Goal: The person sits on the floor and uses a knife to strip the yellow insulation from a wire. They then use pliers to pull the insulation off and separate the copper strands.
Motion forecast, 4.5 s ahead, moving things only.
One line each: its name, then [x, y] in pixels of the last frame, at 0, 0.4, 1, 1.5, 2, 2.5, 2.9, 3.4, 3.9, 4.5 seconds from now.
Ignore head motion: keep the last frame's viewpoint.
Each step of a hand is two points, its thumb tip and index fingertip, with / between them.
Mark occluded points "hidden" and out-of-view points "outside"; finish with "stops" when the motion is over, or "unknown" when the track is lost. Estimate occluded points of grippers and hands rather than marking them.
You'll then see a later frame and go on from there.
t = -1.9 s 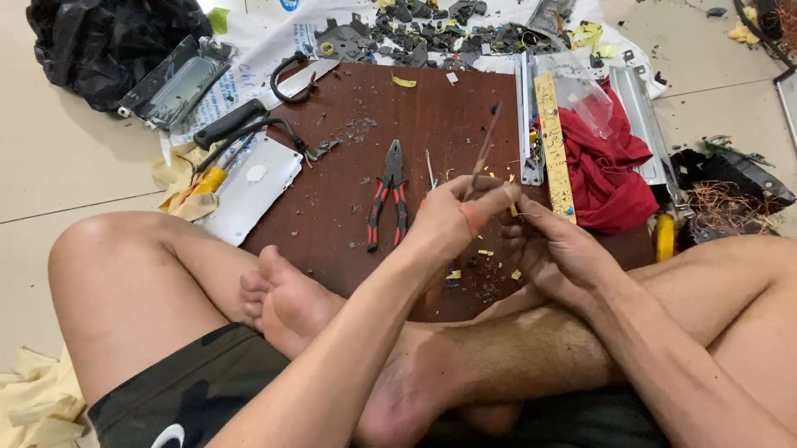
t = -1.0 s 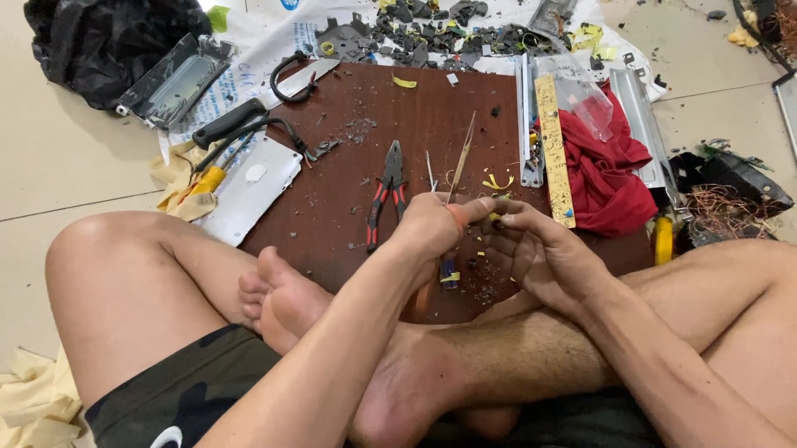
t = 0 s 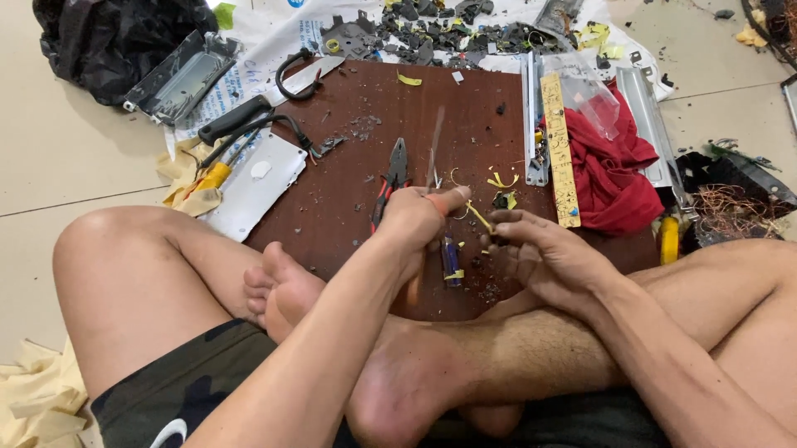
knife with orange wooden handle: [427, 202] [428, 200] [437, 221] [466, 220] [407, 181] [435, 205] [421, 213] [417, 211] [425, 205] [401, 214]
small black coil bobbin with yellow tape: [496, 234] [511, 238] [507, 239] [498, 228] [442, 190] [464, 209] [448, 197] [441, 185] [458, 203] [417, 181]
thin copper wire strand: hidden hidden hidden hidden hidden hidden [472, 208] [474, 205] [496, 203] [484, 198]
peeled strip of yellow tape: [479, 218] [486, 214] [507, 204] [516, 200] hidden hidden hidden hidden hidden hidden
left hand: [471, 193]/[461, 211] [472, 186]/[466, 207] [500, 197]/[474, 210] [500, 234]/[495, 227] [436, 187]/[436, 192] [465, 211]/[463, 217] [453, 200]/[434, 197] [443, 185]/[424, 190] [461, 199]/[447, 197] [417, 184]/[412, 192]
right hand: [499, 228]/[492, 214] [515, 225]/[504, 202] [502, 227]/[502, 217] [496, 222]/[498, 221] [582, 210]/[589, 208] [481, 222]/[474, 180] [494, 210]/[493, 229] [504, 203]/[519, 241] [542, 192]/[549, 233] [553, 192]/[552, 228]

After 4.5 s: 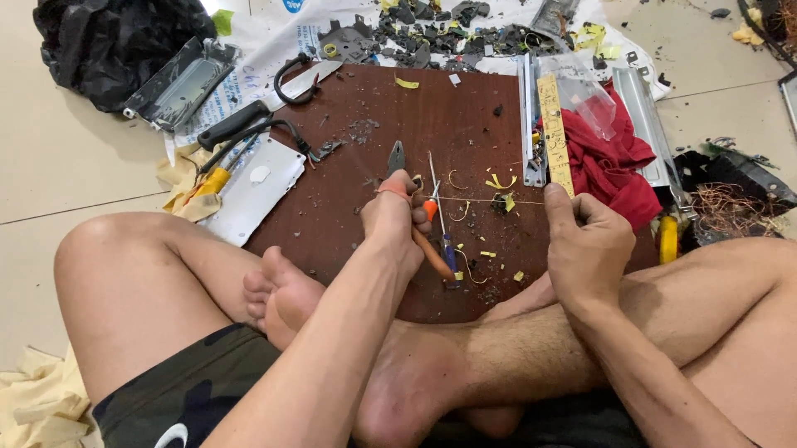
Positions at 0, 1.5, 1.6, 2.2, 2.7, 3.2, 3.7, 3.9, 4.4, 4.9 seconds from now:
knife with orange wooden handle: [401, 217] [407, 210] [413, 207] [423, 218] [423, 217] [421, 213] [369, 215] [359, 214] [374, 218] [430, 212]
small black coil bobbin with yellow tape: [416, 184] [433, 202] [434, 207] [452, 213] [464, 211] [446, 200] [390, 185] [369, 182] [390, 191] [463, 210]
thin copper wire strand: [483, 200] [473, 206] [477, 203] [473, 212] [476, 256] [479, 225] [467, 194] [469, 187] [452, 197] [471, 219]
left hand: [417, 187]/[412, 195] [438, 205]/[427, 202] [436, 204]/[435, 201] [454, 212]/[450, 213] [466, 211]/[451, 207] [450, 196]/[440, 199] [385, 183]/[384, 189] [365, 181]/[364, 185] [389, 188]/[386, 197] [459, 208]/[455, 209]
right hand: [551, 193]/[551, 229] [508, 197]/[510, 211] [515, 195]/[518, 208] [501, 214]/[496, 167] [464, 225]/[474, 212] [488, 212]/[486, 223] [522, 198]/[525, 208] [548, 187]/[550, 199] [534, 182]/[596, 134] [472, 228]/[486, 247]

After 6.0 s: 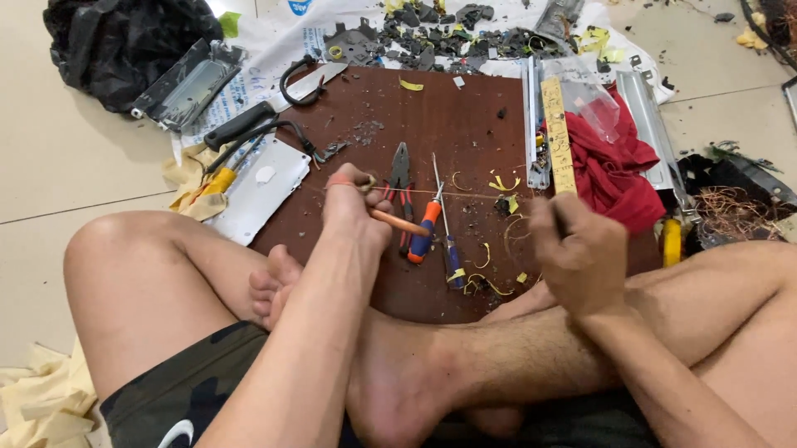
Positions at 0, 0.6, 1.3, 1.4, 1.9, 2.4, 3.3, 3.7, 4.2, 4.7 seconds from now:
knife with orange wooden handle: [356, 209] [334, 212] [443, 229] [440, 232] [387, 230] [431, 232] [435, 234] [438, 234] [451, 224] [433, 225]
small black coil bobbin with yellow tape: [369, 183] [336, 185] [472, 213] [456, 206] [404, 210] [454, 210] [474, 218] [479, 223] [497, 211] [467, 205]
thin copper wire strand: [466, 194] [480, 178] [481, 161] [484, 170] [615, 178] hidden hidden hidden hidden hidden
left hand: [368, 175]/[361, 183] [337, 185]/[321, 195] [465, 213]/[464, 222] [457, 202]/[459, 209] [402, 205]/[388, 211] [452, 206]/[440, 209] [470, 215]/[466, 219] [479, 211]/[472, 222] [491, 210]/[485, 216] [467, 201]/[463, 207]
right hand: [534, 208]/[544, 236] [616, 163]/[617, 201] [495, 210]/[490, 228] [502, 201]/[494, 228] [681, 132]/[640, 137] [635, 175]/[649, 170] [481, 224]/[480, 212] [488, 220]/[486, 222] [507, 211]/[507, 216] [508, 206]/[513, 208]

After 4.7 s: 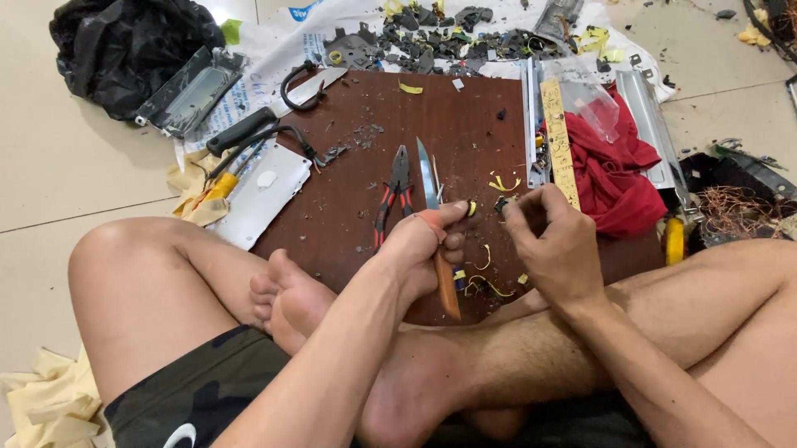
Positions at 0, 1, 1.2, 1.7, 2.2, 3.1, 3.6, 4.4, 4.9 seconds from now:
knife with orange wooden handle: [436, 228] [449, 229] [461, 225] [429, 232] [468, 216] [486, 221] [494, 221] [487, 221] [492, 217]
small black coil bobbin with yellow tape: [470, 208] hidden hidden hidden [490, 213] [502, 201] [506, 201] stops
left hand: [469, 203]/[466, 209] [474, 193]/[480, 214] [471, 187]/[484, 214] [434, 195]/[446, 214] [491, 199]/[497, 219] [503, 209]/[496, 193] [506, 209]/[501, 198] [507, 197]/[508, 192] [507, 209]/[506, 198]
right hand: [511, 208]/[516, 211] [506, 208]/[513, 207] [527, 207]/[545, 208] [497, 233]/[494, 217] [498, 216]/[494, 199] [509, 200]/[512, 195] [508, 199]/[519, 199] stops

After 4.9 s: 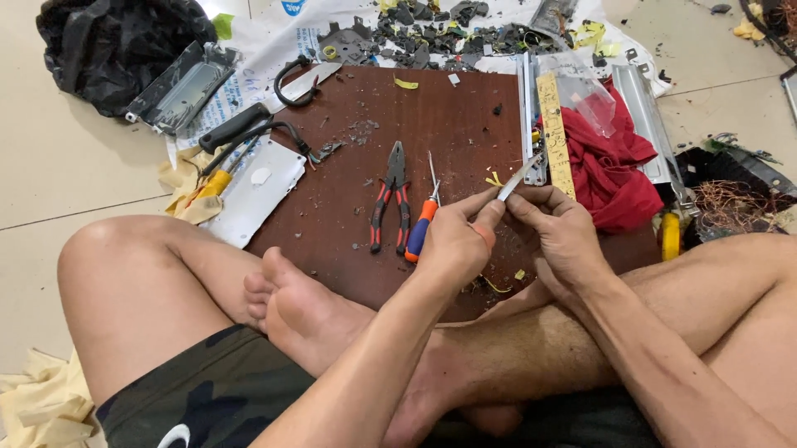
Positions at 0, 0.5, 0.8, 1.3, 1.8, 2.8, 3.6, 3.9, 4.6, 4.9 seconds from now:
left hand: [503, 204]/[502, 192] [510, 203]/[500, 192] [517, 201]/[505, 188] [491, 202]/[496, 194] [524, 202]/[509, 191] [513, 207]/[509, 196] [519, 206]/[519, 192] [513, 201]/[517, 190] [513, 214]/[512, 195] [524, 221]/[521, 205]
right hand: [508, 194]/[517, 194] [509, 195]/[518, 193] [508, 197]/[518, 195] [502, 197]/[513, 195] [513, 198]/[525, 193] [509, 199]/[503, 208] [515, 203]/[498, 199] [514, 195]/[501, 204] [501, 206]/[491, 218] [503, 200]/[493, 217]

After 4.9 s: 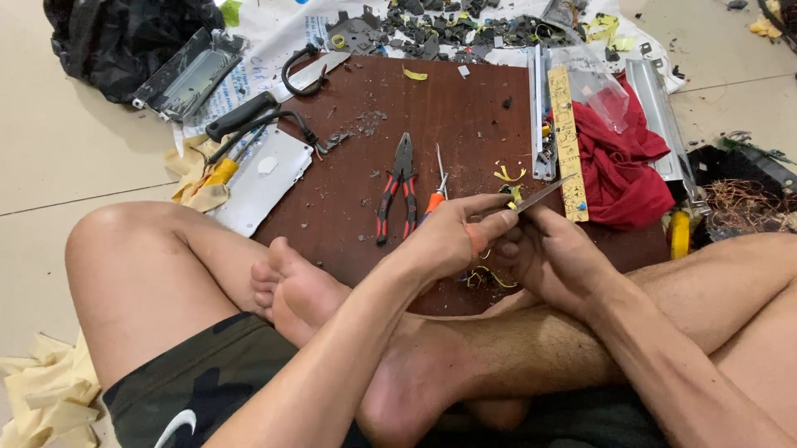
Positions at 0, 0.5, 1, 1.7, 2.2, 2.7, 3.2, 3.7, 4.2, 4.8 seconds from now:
knife with orange wooden handle: [503, 219] [495, 212] [508, 219] [506, 221] [510, 226] [514, 225] [460, 195] [513, 229] [481, 213] [511, 229]
small black coil bobbin with yellow tape: [516, 207] [526, 210] [522, 210] [525, 215] [523, 214] [527, 211] [546, 215] [532, 214] stops
left hand: [534, 216]/[531, 200] [517, 205]/[517, 198] [537, 212]/[524, 197] [529, 220]/[526, 203] [524, 220]/[525, 202] [527, 218]/[523, 203] [472, 185]/[469, 178] [527, 226]/[528, 203] [480, 207]/[486, 195] [527, 229]/[533, 208]
right hand: [513, 195]/[502, 213] [522, 207]/[524, 220] [518, 196]/[514, 221] [521, 209]/[526, 231] [521, 201]/[522, 230] [525, 208]/[526, 226] [542, 212]/[543, 224] [530, 210]/[528, 229] [524, 219]/[522, 228] [528, 209]/[524, 229]

